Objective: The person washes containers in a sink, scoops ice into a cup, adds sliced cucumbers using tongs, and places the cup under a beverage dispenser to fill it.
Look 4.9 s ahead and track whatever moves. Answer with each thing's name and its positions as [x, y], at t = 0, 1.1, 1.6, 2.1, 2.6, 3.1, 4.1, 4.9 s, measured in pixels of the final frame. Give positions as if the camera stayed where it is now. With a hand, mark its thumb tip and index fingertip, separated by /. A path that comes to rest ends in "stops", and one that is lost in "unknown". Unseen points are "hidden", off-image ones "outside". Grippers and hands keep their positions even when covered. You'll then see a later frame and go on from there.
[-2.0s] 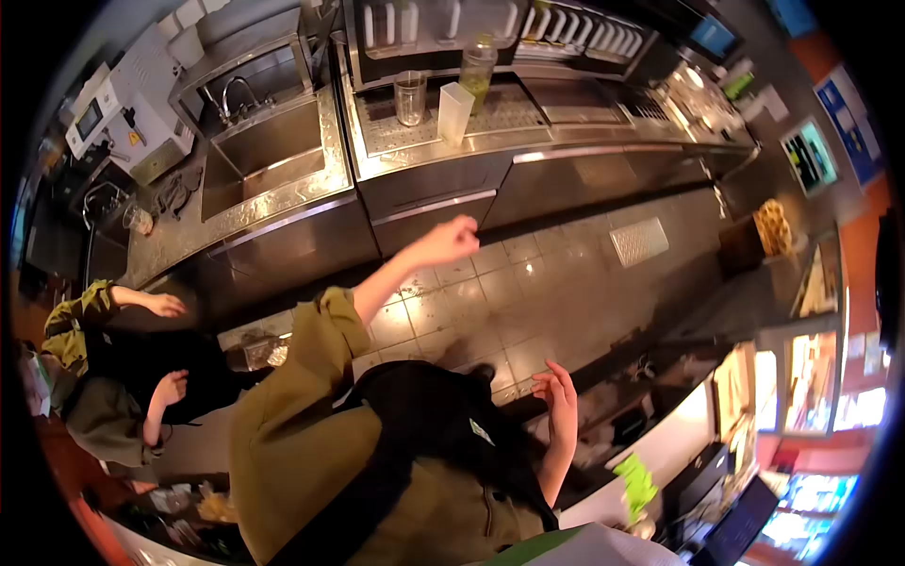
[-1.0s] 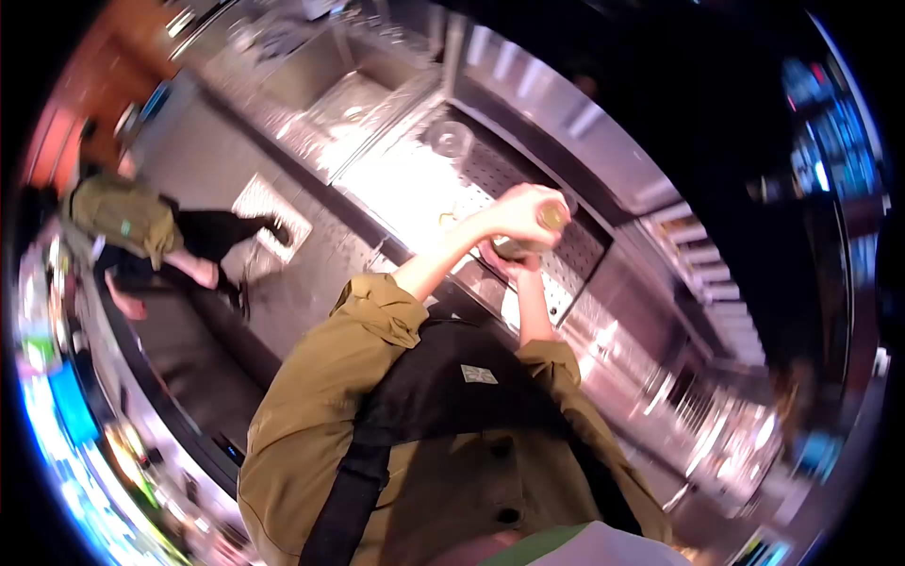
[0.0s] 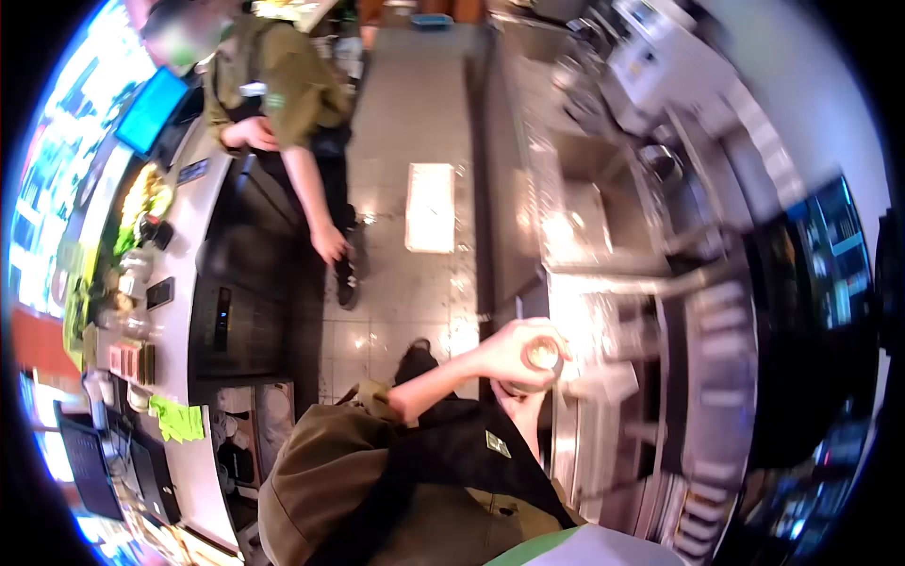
clear shaker cup: [526, 371] [588, 171] [595, 160] [601, 162] [600, 168] [608, 190] [626, 191] [593, 195]
clear domed shaker lid: [537, 358] [596, 162] [603, 153] [618, 126] [638, 104] [608, 116] [664, 199] [613, 127]
small clear shaker cap: [543, 354] [554, 102] [546, 105] stops
left hand: [551, 378]/[562, 358] [561, 110]/[553, 97] [609, 114]/[631, 113] [626, 129]/[631, 126] [628, 133]/[634, 131] [607, 114]/[607, 121] [672, 211]/[668, 216] [610, 140]/[613, 135]
right hand: [535, 380]/[533, 361] [600, 197]/[590, 188] [599, 190]/[597, 184] [603, 189]/[605, 182] [604, 196]/[607, 188] [615, 209]/[606, 223] [615, 197]/[631, 225] [598, 217]/[586, 208]

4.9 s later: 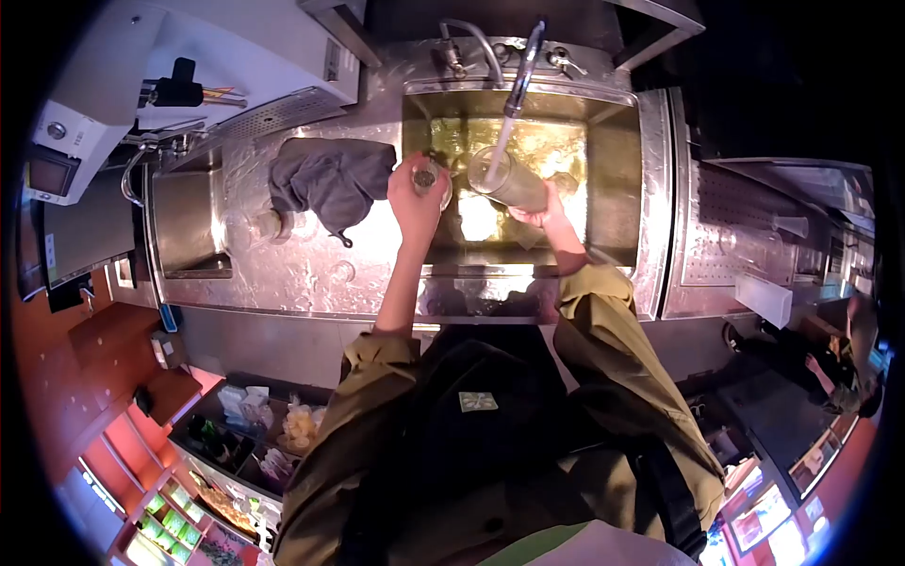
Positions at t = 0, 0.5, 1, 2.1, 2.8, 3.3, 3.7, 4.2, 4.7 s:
clear shaker cup: [508, 180] [484, 165] [498, 173] [621, 188] [733, 286] [737, 293] stops
clear domed shaker lid: [428, 180] [465, 218] [482, 214] [472, 213] [563, 218] [714, 206] [707, 212] stops
small clear shaker cap: [344, 272] [344, 272] [344, 272] [344, 272] [344, 272] [344, 272] [344, 272] [344, 272] [357, 257]
left hand: [442, 173]/[422, 158] [474, 229]/[471, 209] [491, 223]/[491, 205] [485, 219]/[478, 198] [591, 231]/[586, 203] [730, 233]/[727, 209] [666, 225]/[663, 210] [411, 222]/[392, 210] [369, 245]/[356, 236]
right hand: [544, 176]/[518, 184] [503, 164]/[476, 174] [511, 159]/[486, 156] [572, 208]/[645, 170] [745, 299]/[750, 302] [733, 294]/[706, 268] [730, 289]/[710, 265] [520, 171]/[518, 171] [544, 141]/[536, 143]

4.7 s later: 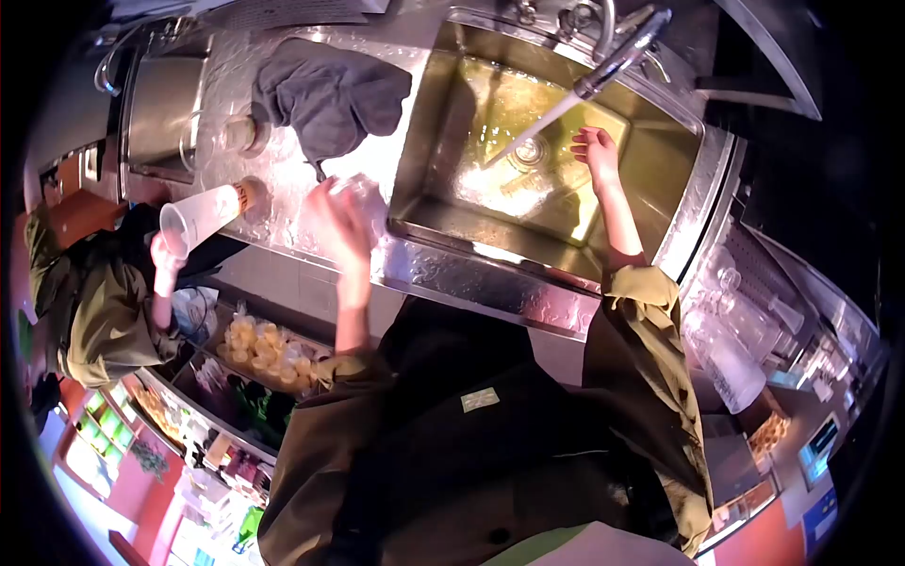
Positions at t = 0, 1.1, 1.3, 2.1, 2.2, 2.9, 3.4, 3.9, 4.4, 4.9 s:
small clear shaker cap: [331, 198] [504, 146] [569, 179] [733, 301] [732, 302] [728, 305] [728, 305] [728, 305] [728, 305] hidden
clear shaker cup: [583, 167] [554, 178] [572, 187] [532, 164] [532, 166] [512, 106] [544, 143] [544, 152] [768, 270] [762, 282]
left hand: [348, 191]/[335, 176] [524, 146]/[517, 145] [643, 132]/[617, 73] [735, 304]/[747, 297] [728, 299]/[735, 291] [470, 205]/[477, 198] [484, 184]/[474, 156] [568, 203]/[547, 130] [755, 318]/[794, 257] [761, 322]/[791, 281]
right hand: [588, 128]/[578, 126] [538, 180]/[526, 167] [531, 193]/[528, 165] [534, 207]/[573, 168] [538, 213]/[579, 177] [505, 141]/[552, 93] [527, 166]/[567, 118] [600, 167]/[554, 142] [710, 277]/[720, 271] [690, 318]/[709, 306]

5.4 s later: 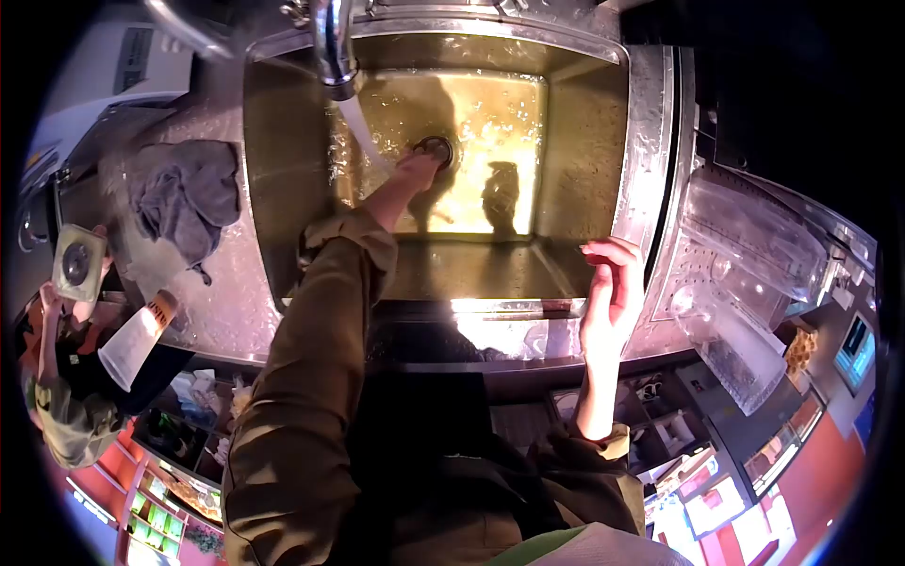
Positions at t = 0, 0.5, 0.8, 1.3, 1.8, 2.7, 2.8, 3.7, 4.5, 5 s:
clear shaker cup: [731, 347] [731, 347] [731, 347] [731, 347] [731, 347] [731, 347] [731, 347] [730, 354] [766, 417] [748, 405]
clear domed shaker lid: [430, 153] [412, 155] [384, 185] [351, 209] [357, 292] [676, 494] [685, 490] [795, 339] stops
square translucent measuring cup: [759, 351] [759, 351] [759, 351] [759, 351] [759, 351] [754, 362] [755, 344] [799, 254] stops
left hand: [435, 169]/[435, 162] [402, 185]/[405, 181] [382, 176]/[389, 178] [354, 196]/[359, 193] [329, 239]/[337, 239] [729, 388]/[745, 363] [743, 360]/[754, 344] [746, 357]/[721, 412] [780, 400]/[769, 433] [763, 392]/[741, 416]
right hand: [606, 262]/[594, 249] [533, 202]/[522, 189] [493, 82]/[504, 43] [466, 8]/outside [488, 259]/[525, 208] [671, 475]/[682, 467] [681, 472]/[690, 464] [769, 312]/[791, 291] [791, 244]/[785, 238] [796, 262]/[793, 257]

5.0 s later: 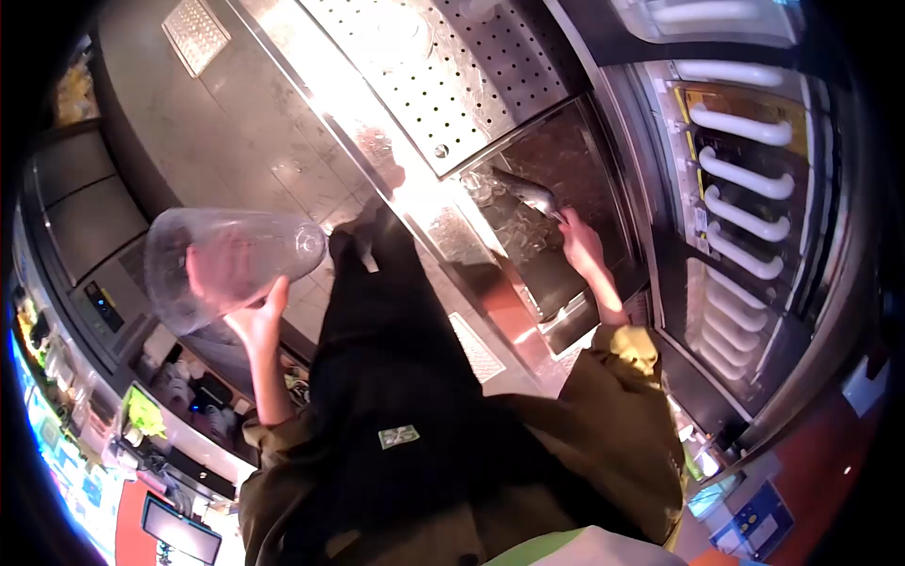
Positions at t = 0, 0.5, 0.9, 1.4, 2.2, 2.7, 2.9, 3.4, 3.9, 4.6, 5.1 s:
clear shaker cup: [231, 262] [280, 249] [300, 250] [549, 243] [499, 243] [590, 496] [584, 511] [606, 515] [635, 492] [630, 487] [634, 484]
metal ice scoop: [523, 194] [520, 169] [561, 205] [650, 355] [533, 238] hidden hidden hidden hidden hidden hidden
clear food container lid: hidden hidden hidden hidden hidden hidden hidden [643, 442] [643, 442] [648, 441] [663, 426]
left hand: [285, 275]/[193, 248] [319, 268]/[234, 235] [347, 267]/[259, 195] [515, 267]/[611, 231] [467, 300]/[476, 155] [564, 499]/[607, 487] [563, 513]/[594, 505] [596, 516]/[610, 507] [629, 491]/[638, 486] [624, 487]/[633, 476] [623, 485]/[636, 476]
right hand: [566, 227]/[562, 215] [530, 189]/[531, 184] [566, 251]/[562, 244] [684, 390]/[679, 377] [552, 246]/[560, 234] [521, 484]/[523, 480] [528, 497]/[530, 495] [618, 484]/[619, 489] [628, 470]/[629, 468] [643, 465]/[642, 462] [670, 440]/[670, 437]

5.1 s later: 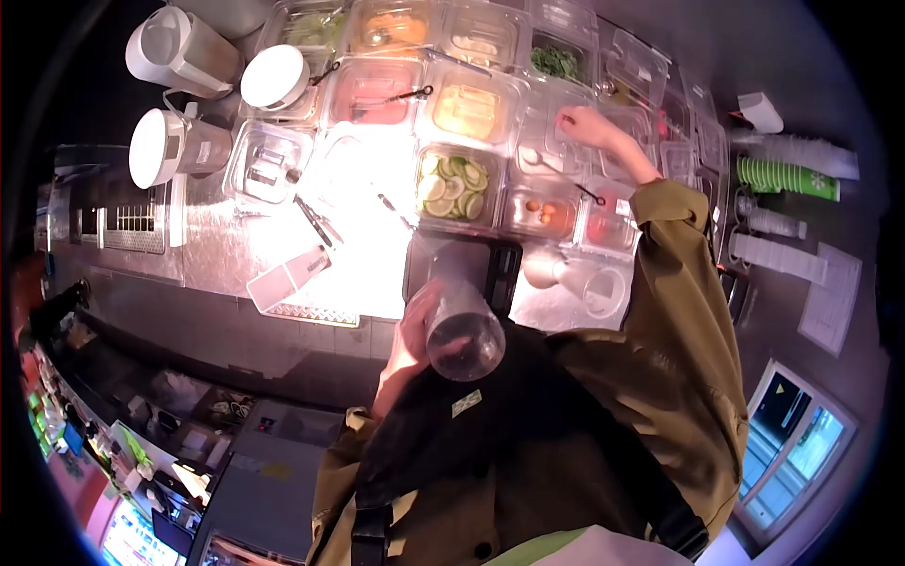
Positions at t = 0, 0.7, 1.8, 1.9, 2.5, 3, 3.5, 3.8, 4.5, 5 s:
clear food container lid: [554, 130] [551, 109] [551, 109] [551, 109] [551, 109] [551, 109] [551, 109] [551, 109] [551, 109] hidden
metal tongs: [626, 92] [587, 67] [442, 198] [437, 201] [518, 225] [502, 389] [622, 129] [572, 168] [576, 131] [612, 100]
left hand: [461, 342]/[433, 286] [474, 336]/[429, 288] [424, 357]/[384, 347] [424, 358]/[383, 349] [424, 350]/[388, 340] [409, 337]/[377, 319] [369, 372]/[336, 363] [421, 456]/[397, 458] [527, 408]/[511, 403] [537, 367]/[519, 363]
right hand: [560, 122]/[558, 121] [602, 78]/[603, 65] [469, 191]/[467, 187] [471, 189]/[468, 185] [580, 209]/[564, 186] [556, 363]/[532, 348] [626, 158]/[631, 147] [578, 189]/[586, 173] [567, 144]/[565, 138] [572, 87]/[567, 80]

